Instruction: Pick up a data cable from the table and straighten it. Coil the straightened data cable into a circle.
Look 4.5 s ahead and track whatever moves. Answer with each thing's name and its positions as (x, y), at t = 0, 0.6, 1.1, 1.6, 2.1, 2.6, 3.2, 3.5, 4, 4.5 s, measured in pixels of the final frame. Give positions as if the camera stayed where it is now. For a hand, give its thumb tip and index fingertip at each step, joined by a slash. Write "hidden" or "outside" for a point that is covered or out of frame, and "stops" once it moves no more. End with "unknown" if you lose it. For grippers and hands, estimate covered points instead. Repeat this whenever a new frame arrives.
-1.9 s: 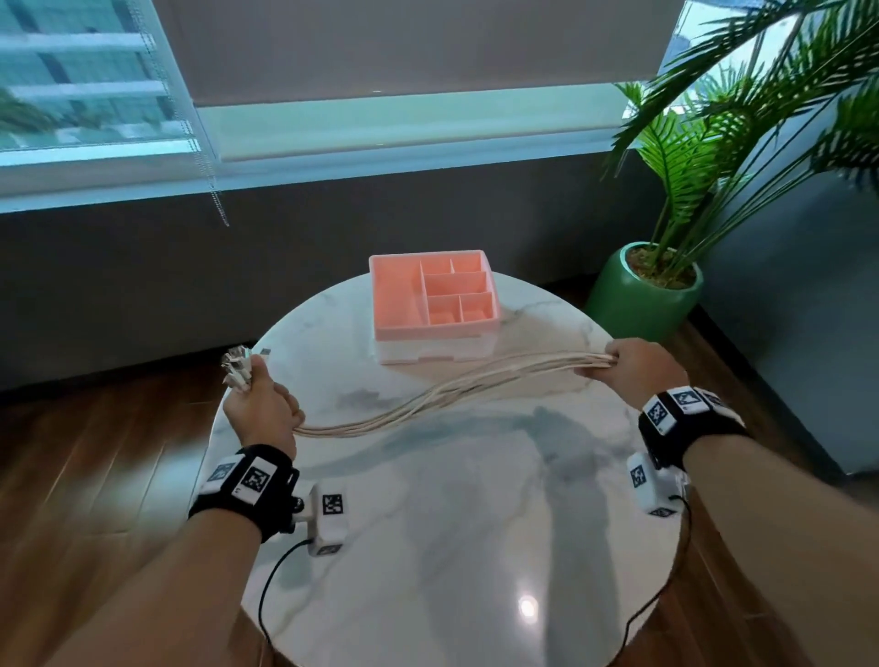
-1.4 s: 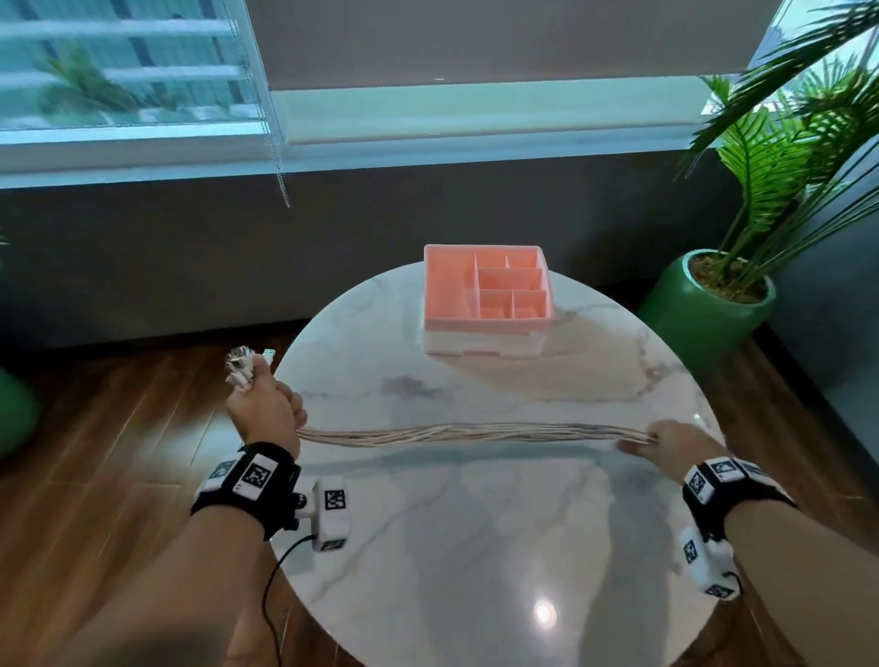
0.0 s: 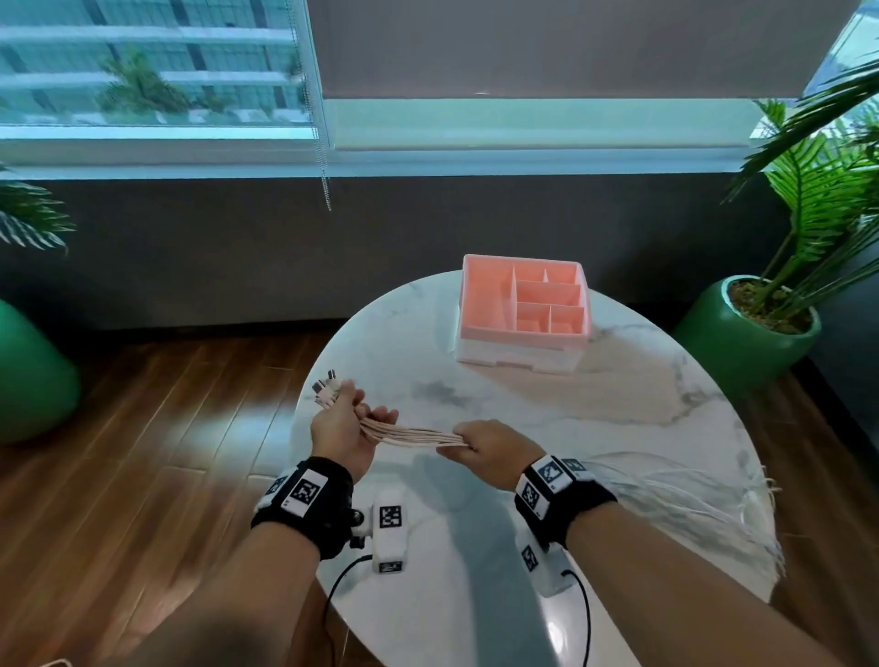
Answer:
bundle of white data cables: (433, 439) (491, 370) (497, 335) (509, 371) (524, 378) (506, 370) (462, 377) (471, 386) (487, 388) (484, 384)
left hand: (353, 383)/(362, 397) (443, 349)/(448, 346) (481, 335)/(475, 392) (470, 364)/(439, 401) (453, 357)/(441, 403) (472, 351)/(454, 398) (460, 385)/(444, 414) (465, 391)/(447, 417) (474, 385)/(457, 422) (455, 361)/(443, 405)
right hand: (437, 446)/(459, 458) (495, 374)/(527, 392) (497, 335)/(532, 332) (513, 392)/(547, 403) (609, 418)/(629, 441) (500, 416)/(516, 363) (473, 374)/(494, 387) (473, 388)/(504, 399) (501, 362)/(523, 399) (505, 381)/(525, 408)

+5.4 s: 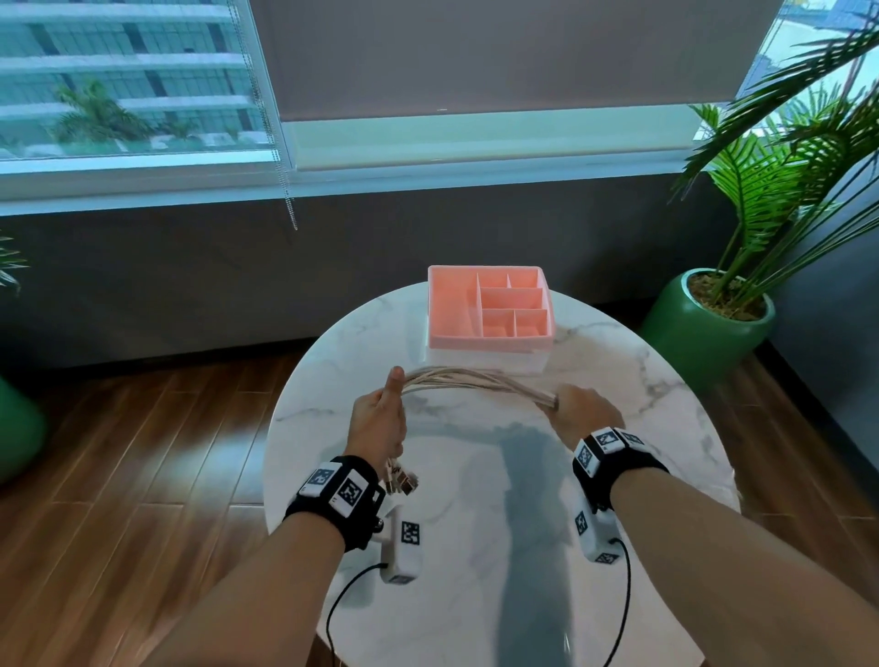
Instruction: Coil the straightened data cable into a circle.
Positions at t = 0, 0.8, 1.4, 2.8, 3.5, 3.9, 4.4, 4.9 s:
bundle of white data cables: (474, 378) (439, 380) (462, 356) (456, 358) (428, 397) (426, 399) (417, 416) (422, 406)
left hand: (396, 366)/(390, 411) (414, 377)/(413, 427) (442, 395)/(439, 442) (400, 328)/(388, 365) (437, 356)/(431, 396) (427, 367)/(423, 404) (379, 317)/(385, 350) (386, 323)/(397, 356)
right hand: (536, 395)/(557, 415) (438, 380)/(459, 387) (485, 328)/(509, 344) (486, 429)/(512, 454) (443, 438)/(453, 448) (451, 442)/(457, 456) (428, 472)/(439, 482) (438, 490)/(442, 495)

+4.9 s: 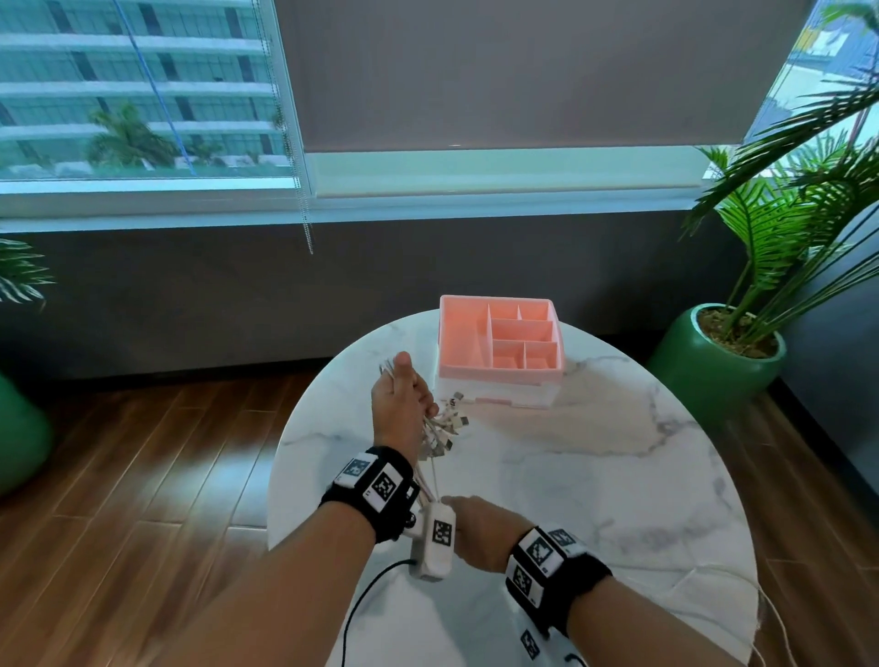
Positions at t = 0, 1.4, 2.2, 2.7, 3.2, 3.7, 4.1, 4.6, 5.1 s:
bundle of white data cables: (431, 437) (471, 452) (457, 421) (453, 400) (454, 378) (494, 407) (478, 397) (437, 394) (429, 406)
left hand: (399, 353)/(408, 387) (472, 422)/(476, 456) (466, 396)/(443, 436) (427, 356)/(412, 397) (428, 329)/(416, 373) (502, 371)/(477, 408) (448, 334)/(440, 379) (392, 300)/(406, 339) (470, 384)/(434, 408)
right hand: (444, 525)/(448, 530) (486, 447)/(497, 446) (478, 379)/(491, 385) (508, 425)/(515, 428) (520, 427)/(551, 438) (492, 389)/(494, 348) (483, 424)/(491, 434) (451, 469)/(466, 489) (454, 480)/(466, 486)

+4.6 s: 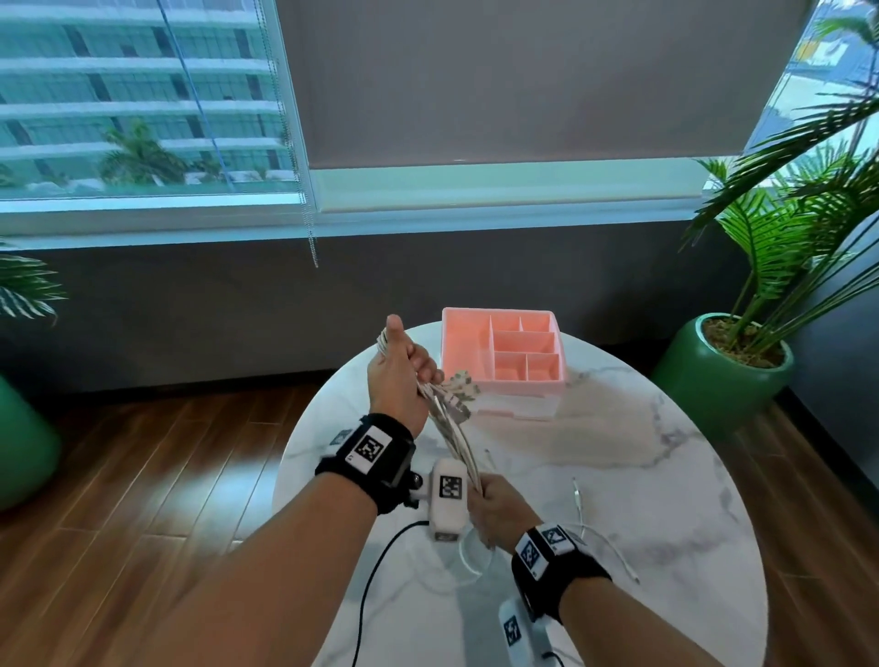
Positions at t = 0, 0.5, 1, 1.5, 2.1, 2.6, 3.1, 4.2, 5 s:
bundle of white data cables: (438, 407) (430, 419) (422, 409) (458, 444) (506, 458) (508, 448) (496, 445) (505, 414) (472, 369)
left hand: (393, 315)/(406, 353) (470, 397)/(435, 421) (382, 335)/(398, 370) (483, 416)/(464, 444) (525, 443)/(499, 446) (516, 412)/(512, 422) (482, 384)/(469, 414) (497, 367)/(473, 389) (450, 321)/(438, 353)
right hand: (452, 483)/(468, 503) (455, 493)/(467, 499) (461, 526)/(455, 523) (480, 480)/(484, 485) (486, 421)/(488, 405) (494, 392)/(488, 408) (496, 427)/(488, 421) (537, 444)/(557, 461) (528, 356)/(543, 379)

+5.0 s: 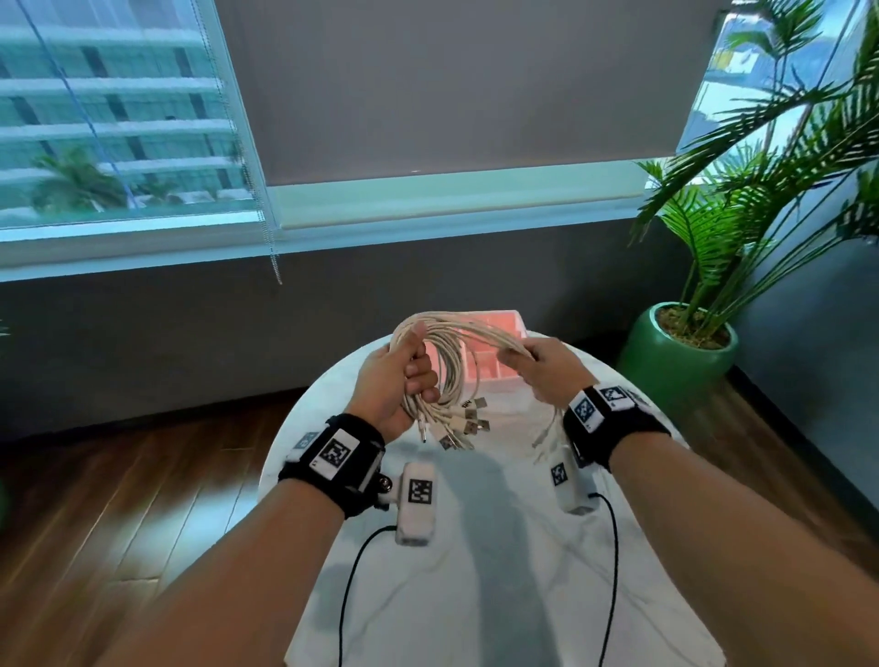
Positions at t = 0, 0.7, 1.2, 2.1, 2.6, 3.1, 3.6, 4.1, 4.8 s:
bundle of white data cables: (446, 369) (423, 355) (432, 369) (413, 402) (418, 405) (425, 394) (438, 403) (451, 430) (467, 424)
left hand: (422, 323)/(412, 355) (385, 307)/(387, 337) (409, 313)/(410, 339) (423, 368)/(409, 387) (432, 377)/(412, 393) (451, 379)/(440, 379) (482, 465)/(444, 400) (461, 439)/(467, 420) (468, 420)/(458, 417)
right hand: (498, 351)/(514, 373) (476, 360)/(490, 385) (465, 409)/(462, 421) (425, 484)/(433, 493) (435, 491)/(446, 504) (465, 454)/(470, 452) (461, 434)/(463, 443) (443, 400)/(460, 415) (479, 352)/(480, 358)

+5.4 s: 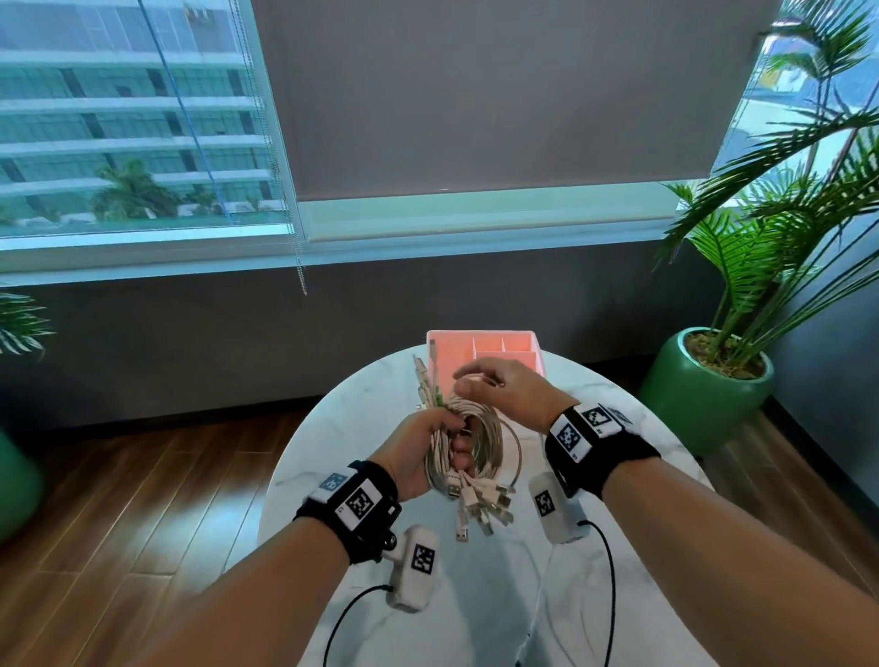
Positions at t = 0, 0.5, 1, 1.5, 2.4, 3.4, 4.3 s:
bundle of white data cables: (468, 447) (479, 477) (455, 459) (451, 436) (407, 399) (460, 451) (450, 428)
left hand: (464, 429)/(473, 430) (497, 457)/(486, 469) (449, 443)/(465, 447) (442, 427)/(442, 424) (386, 365)/(388, 381) (443, 386)/(463, 433) (442, 403)/(427, 417)
right hand: (454, 379)/(455, 380) (441, 406)/(476, 424) (487, 420)/(488, 426) (464, 416)/(466, 413) (443, 458)/(432, 469) (461, 407)/(456, 407) (486, 382)/(477, 395)

